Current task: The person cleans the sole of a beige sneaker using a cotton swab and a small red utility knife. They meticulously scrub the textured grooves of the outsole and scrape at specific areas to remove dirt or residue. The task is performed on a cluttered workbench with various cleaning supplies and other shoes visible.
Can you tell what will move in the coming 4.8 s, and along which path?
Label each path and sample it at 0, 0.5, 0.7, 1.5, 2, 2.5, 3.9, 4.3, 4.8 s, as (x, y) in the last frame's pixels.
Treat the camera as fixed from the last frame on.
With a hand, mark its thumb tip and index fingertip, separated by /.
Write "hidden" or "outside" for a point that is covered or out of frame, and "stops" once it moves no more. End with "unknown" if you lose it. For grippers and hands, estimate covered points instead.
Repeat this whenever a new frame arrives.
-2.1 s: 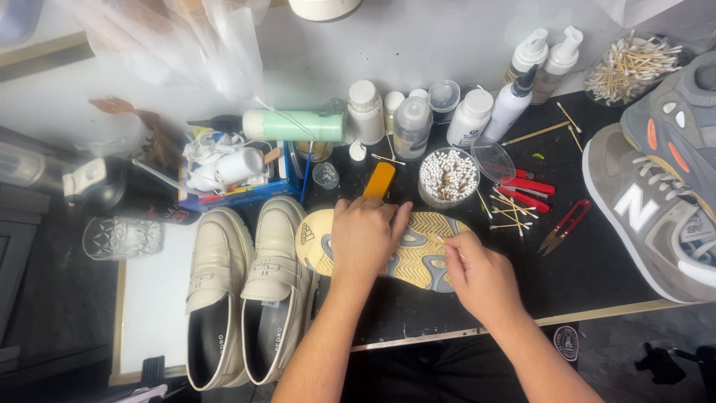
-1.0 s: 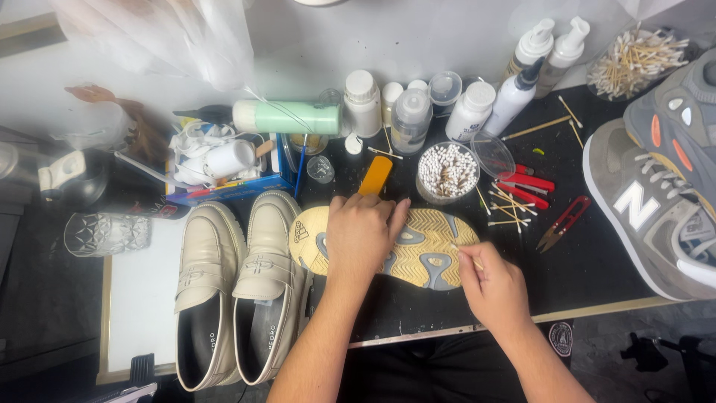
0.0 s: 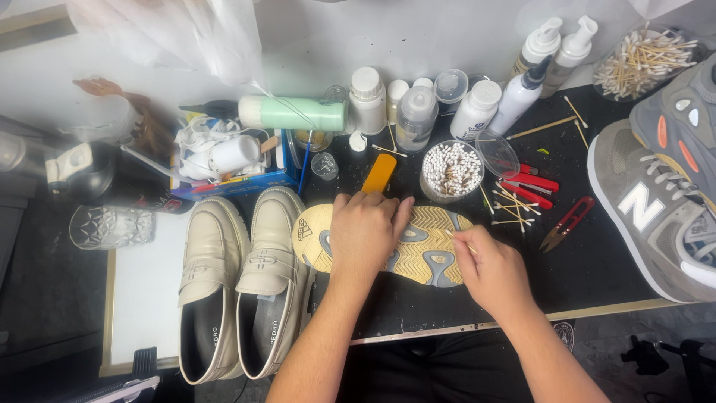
wooden cotton swab: (461, 241) (520, 209) hidden hidden hidden hidden hidden hidden hidden
wooden cotton swab: hidden hidden hidden (483, 174) (440, 95) (438, 102) (466, 247) (462, 238) (466, 245)
right hand: (456, 244)/(460, 238) (519, 213)/(522, 207) (519, 206)/(520, 199) (473, 174)/(477, 169) (459, 95)/(462, 91) (450, 104)/(459, 102) (459, 248)/(458, 238) stops

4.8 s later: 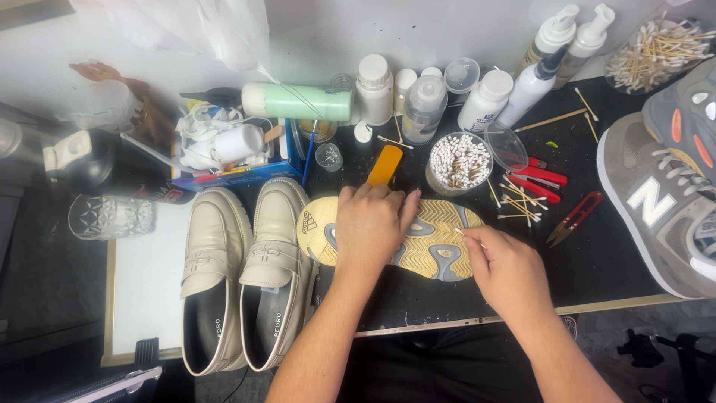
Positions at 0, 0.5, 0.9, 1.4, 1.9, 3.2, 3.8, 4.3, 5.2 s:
beige-soled sneaker: (390, 238) (390, 239) (390, 238) (391, 239) (393, 240) (388, 242) (388, 252) (391, 254) (398, 238)
wooden cotton swab: (471, 238) (471, 239) (469, 239) (473, 242) (478, 246) (471, 232) (494, 234) (495, 236) (532, 210)
left hand: (416, 193)/(398, 207) (415, 192)/(398, 205) (416, 197)/(402, 204) (416, 196)/(403, 203) (416, 196)/(403, 203) (407, 193)/(400, 188) (426, 238)/(408, 217) (392, 300)/(401, 211) (445, 230)/(421, 202)
right hand: (465, 239)/(465, 233) (464, 239)/(466, 232) (466, 244)/(465, 234) (465, 241)/(465, 233) (471, 248)/(471, 240) (469, 238)/(468, 231) (488, 235)/(489, 231) (490, 236)/(490, 232) (530, 216)/(538, 208)

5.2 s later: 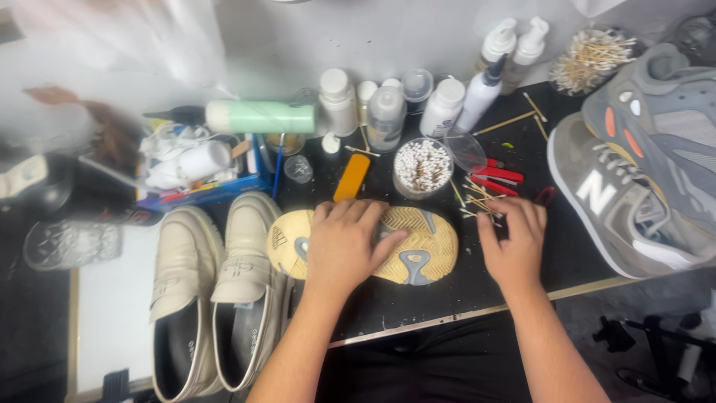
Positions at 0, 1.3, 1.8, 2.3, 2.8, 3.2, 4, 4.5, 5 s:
red thread snips: (539, 204) (470, 230) (468, 226) (459, 221) (460, 218) (461, 218) (467, 241) stops
right hand: (486, 214)/(493, 206) (438, 235)/(454, 226) (440, 232)/(452, 223) (443, 226)/(447, 219) (440, 227)/(445, 221) (440, 228)/(445, 222) (438, 241)/(451, 236) stops

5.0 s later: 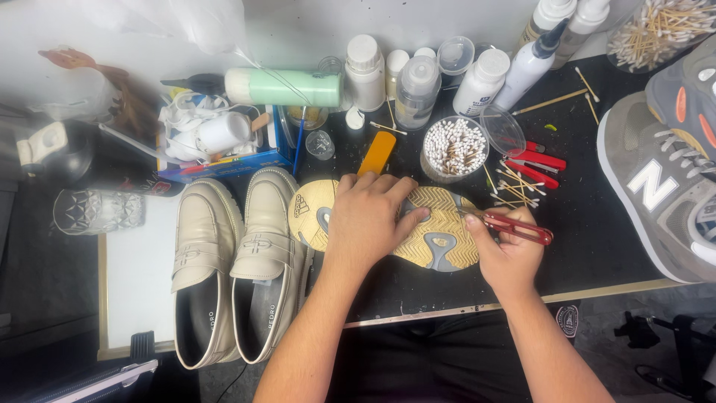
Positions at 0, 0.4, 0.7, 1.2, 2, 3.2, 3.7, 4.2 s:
red thread snips: (508, 224) (508, 219) (508, 217) (501, 213) (499, 203) stops
right hand: (472, 222)/(489, 223) (471, 219)/(486, 213) (470, 219)/(487, 212) (471, 213)/(486, 204) (475, 208)/(483, 200) stops

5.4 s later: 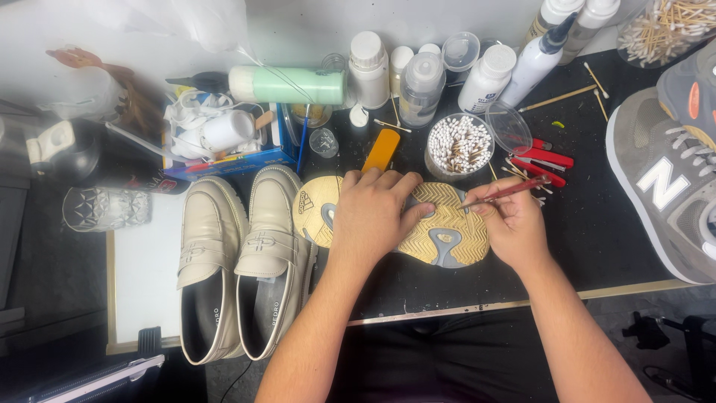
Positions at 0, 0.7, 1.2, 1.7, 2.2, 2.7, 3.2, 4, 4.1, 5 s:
red thread snips: (506, 191) (501, 193) (504, 202) (526, 238) (520, 230) (517, 231) (505, 234) (505, 224) (511, 226) (509, 206)
left hand: (433, 209)/(413, 181) (433, 210)/(413, 182) (432, 214)/(413, 185) (432, 224)/(415, 192) (433, 224)/(413, 192) (432, 224)/(412, 192) (431, 223)/(412, 192) (432, 221)/(415, 191) stops
right hand: (475, 205)/(487, 192) (476, 208)/(481, 195) (477, 211)/(489, 204) (490, 236)/(506, 229) (480, 235)/(489, 215) (476, 234)/(484, 221) (470, 230)/(474, 224) (471, 226)/(474, 223) (474, 225)/(473, 222) (473, 216)/(474, 211)

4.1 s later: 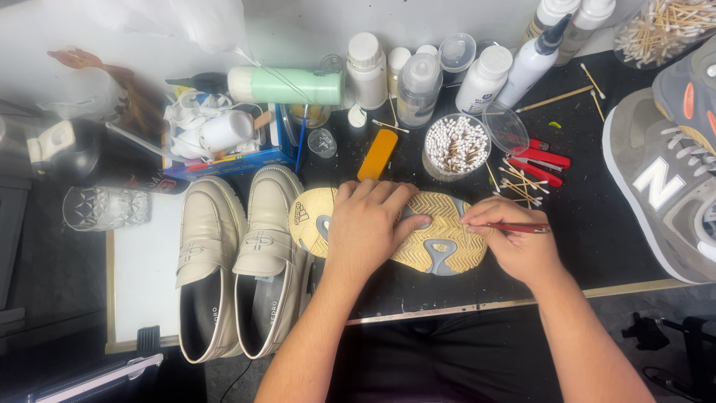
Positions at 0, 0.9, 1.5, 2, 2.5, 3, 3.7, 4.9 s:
red thread snips: (507, 226) (505, 207) (505, 213) (503, 219) (507, 215) (504, 215) (505, 209) (510, 205)
right hand: (470, 226)/(470, 223) (469, 217)/(471, 211) (470, 218)/(475, 213) (469, 218)/(476, 216) (470, 217)/(474, 214) (470, 219)/(474, 216) (468, 215)/(473, 212) (473, 215)/(478, 208)

